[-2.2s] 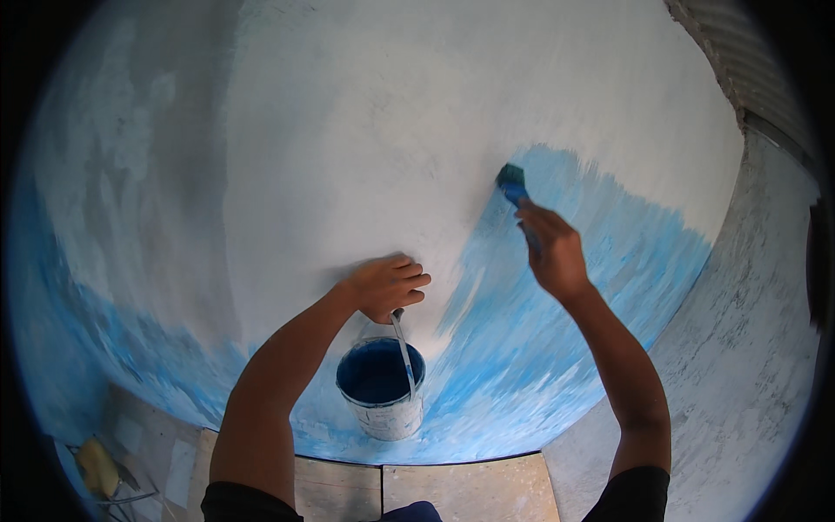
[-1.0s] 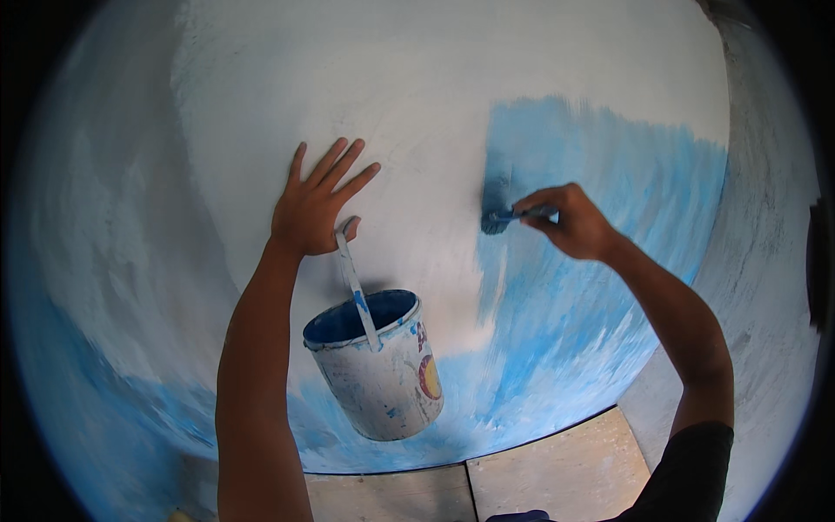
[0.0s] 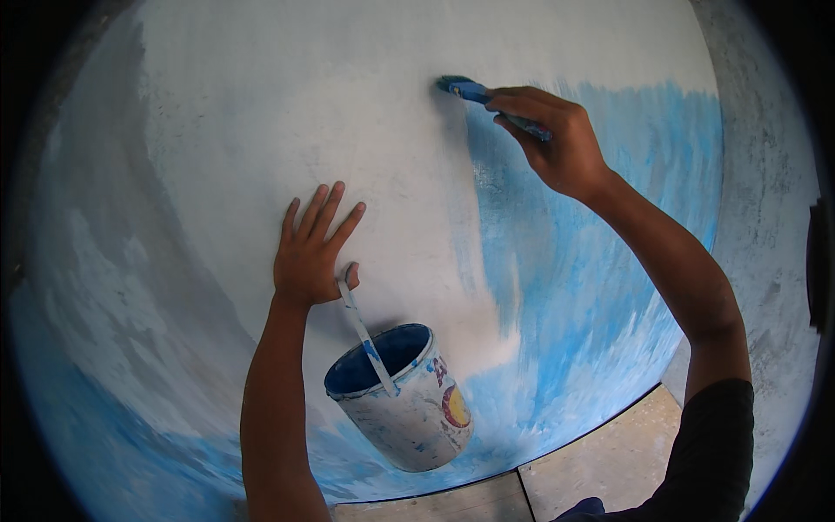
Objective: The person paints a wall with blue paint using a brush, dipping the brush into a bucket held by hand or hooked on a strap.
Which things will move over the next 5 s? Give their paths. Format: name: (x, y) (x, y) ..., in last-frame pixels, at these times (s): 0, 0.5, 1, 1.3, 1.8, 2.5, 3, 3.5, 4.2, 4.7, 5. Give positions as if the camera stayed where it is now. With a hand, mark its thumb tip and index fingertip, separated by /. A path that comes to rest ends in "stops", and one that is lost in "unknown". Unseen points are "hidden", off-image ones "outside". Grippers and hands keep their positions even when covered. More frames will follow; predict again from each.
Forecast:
blue paintbrush: (488, 102) (472, 237) (490, 267) (444, 271) (425, 292) (400, 317) (392, 331) (405, 312) (400, 334) (438, 319) (440, 317)
left hand: (352, 263)/(357, 206) (349, 269)/(356, 215) (352, 266)/(365, 213) (369, 261)/(365, 211) (358, 261)/(366, 215) (366, 263)/(367, 217) (357, 260)/(362, 217) (354, 264)/(362, 220) stops
right hand: (504, 134)/(489, 117) (485, 240)/(476, 234) (508, 301)/(495, 289) (443, 243)/(444, 246) (390, 356)/(393, 346) (401, 329)/(401, 323) (394, 339)/(389, 325) (399, 324)/(392, 313) (407, 341)/(394, 335) (453, 324)/(438, 316) (457, 324)/(445, 318)

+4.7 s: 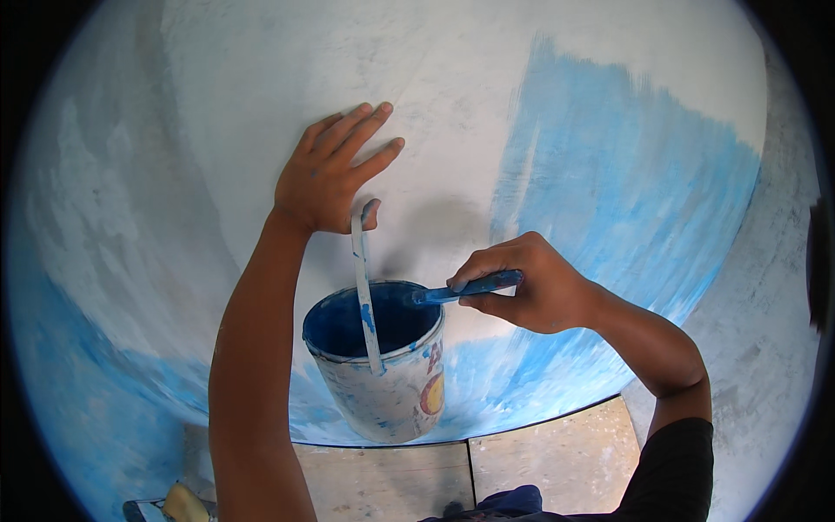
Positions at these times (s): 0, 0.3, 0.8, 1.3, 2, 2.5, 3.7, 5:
blue paintbrush: (454, 291) (458, 291) (549, 184) (571, 133) (578, 133) (518, 271) (535, 269) (560, 289)
left hand: (369, 192)/(393, 148) (362, 192)/(385, 148) (366, 195)/(382, 148) (365, 198)/(378, 148) (367, 193)/(376, 142) (362, 194)/(368, 143) (371, 198)/(369, 145) (351, 197)/(357, 140)
right hand: (470, 301)/(455, 288) (476, 305)/(464, 294) (560, 211)/(554, 192) (587, 152)/(578, 134) (584, 153)/(576, 136) (529, 291)/(516, 276) (542, 297)/(539, 283) (559, 317)/(558, 305)

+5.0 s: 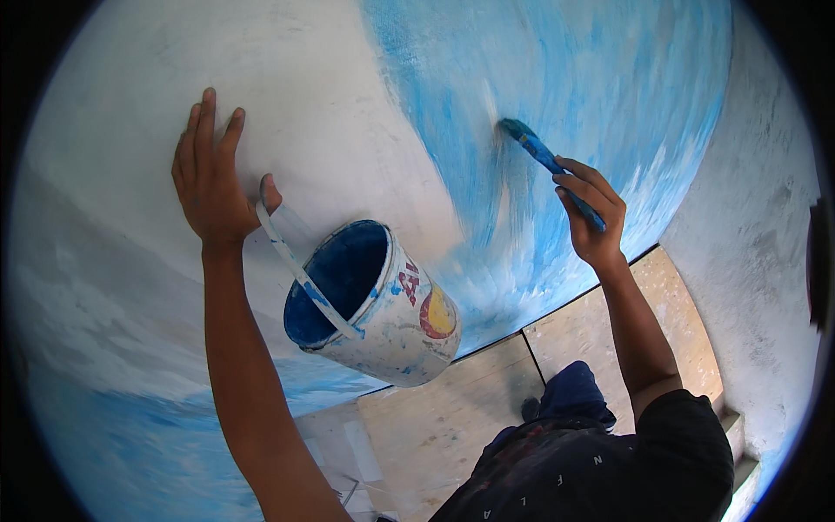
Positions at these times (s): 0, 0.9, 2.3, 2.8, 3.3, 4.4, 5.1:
blue paintbrush: (551, 163) (522, 253) (533, 204) (516, 246) (525, 294) (553, 262) (553, 196)
white paint bucket with handle: (372, 303) (370, 297) (354, 311) (352, 308) (357, 297) stops
left hand: (269, 161)/(243, 107) (269, 147)/(246, 98) (290, 154)/(269, 102) (288, 156)/(267, 105) (280, 155)/(261, 103) (274, 154)/(261, 101) (281, 156)/(263, 106)
right hand: (560, 196)/(553, 184) (535, 270)/(524, 261) (555, 228)/(539, 222) (536, 269)/(519, 262) (537, 308)/(527, 302) (563, 262)/(564, 258) (571, 209)/(570, 202)

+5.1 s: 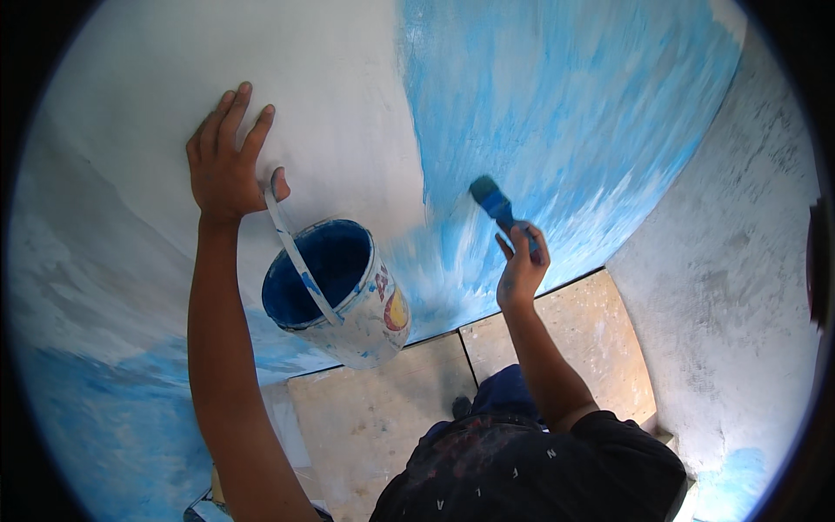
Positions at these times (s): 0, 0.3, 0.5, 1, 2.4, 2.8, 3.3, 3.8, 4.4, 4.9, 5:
blue paintbrush: (504, 218) (492, 276) (475, 229) (440, 259) outside outside (421, 100) outside outside outside hidden
left hand: (278, 155)/(271, 106) (283, 154)/(274, 105) (278, 156)/(271, 109) (283, 155)/(275, 106) (289, 167)/(276, 123) stops
right hand: (518, 231)/(518, 224) (495, 270)/(494, 266) (492, 229)/(486, 224) (446, 280)/(442, 269) outside (428, 0)/outside (458, 105)/(437, 96) (470, 44)/(437, 28) outside outside outside

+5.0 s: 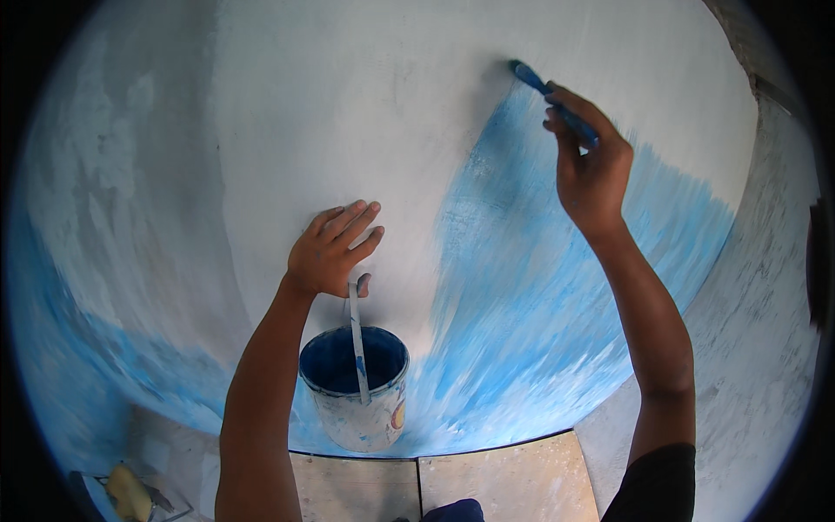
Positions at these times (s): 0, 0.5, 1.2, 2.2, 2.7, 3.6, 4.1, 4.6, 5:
blue paintbrush: (551, 98) (452, 218) (431, 344) (418, 381) (429, 408) (445, 445) (518, 367) (466, 436) (556, 354)
white paint bucket with handle: (356, 388) (350, 387) (359, 379) (363, 418) (361, 445) (378, 463) (385, 462) (405, 460) (417, 477)
left hand: (366, 269)/(372, 233) (364, 272)/(366, 233) (367, 268)/(370, 230) (335, 370)/(333, 365) (337, 417)/(337, 416) (358, 444)/(357, 445) (362, 443)/(359, 442) (388, 451)/(384, 449) (408, 447)/(406, 443)
right hand: (543, 131)/(537, 107) (458, 228)/(456, 215) (437, 372)/(435, 370) (423, 410)/(419, 405) (429, 426)/(424, 419) (444, 447)/(446, 443) (529, 384)/(525, 380) (470, 436)/(469, 435) (572, 366)/(566, 362)

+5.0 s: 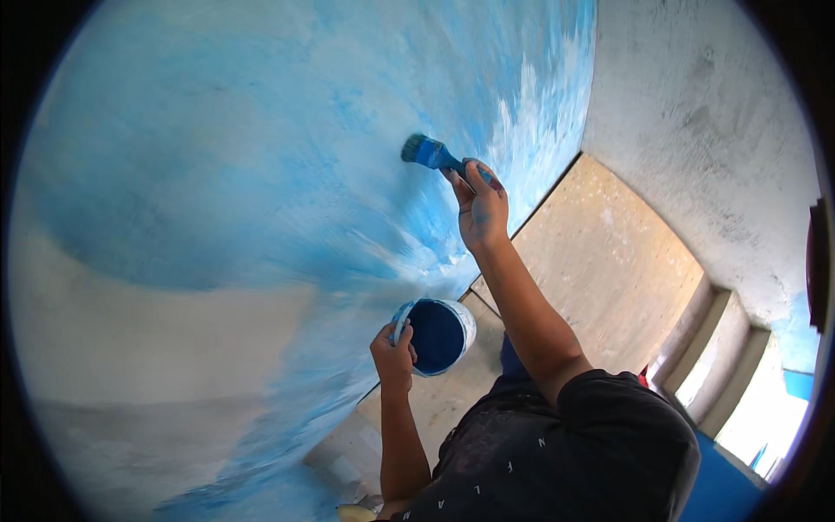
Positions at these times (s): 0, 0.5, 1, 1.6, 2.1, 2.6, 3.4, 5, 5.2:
blue paintbrush: (450, 162) (481, 246) (500, 254) (542, 211) (459, 265) (369, 320) (231, 415) (315, 438) (330, 453)
white paint bucket with handle: (436, 335) (421, 315) (464, 296) (524, 255) (447, 303) (298, 396) (198, 478) (254, 487) (260, 479)
left hand: (409, 322)/(410, 317) (384, 294)/(401, 285) (415, 271)/(439, 265) (479, 199)/(507, 212) (430, 248)/(445, 262) (272, 360)/(294, 358) (183, 501)/(199, 476) (199, 457)/(221, 447) (209, 447)/(228, 439)
right hand: (474, 160)/(468, 159) (484, 220)/(481, 218) (497, 244)/(499, 236) (529, 220)/(534, 207) (486, 252)/(483, 246) (365, 321)/(351, 311) (245, 422)/(229, 417) (327, 454)/(324, 437) (350, 478)/(352, 465)

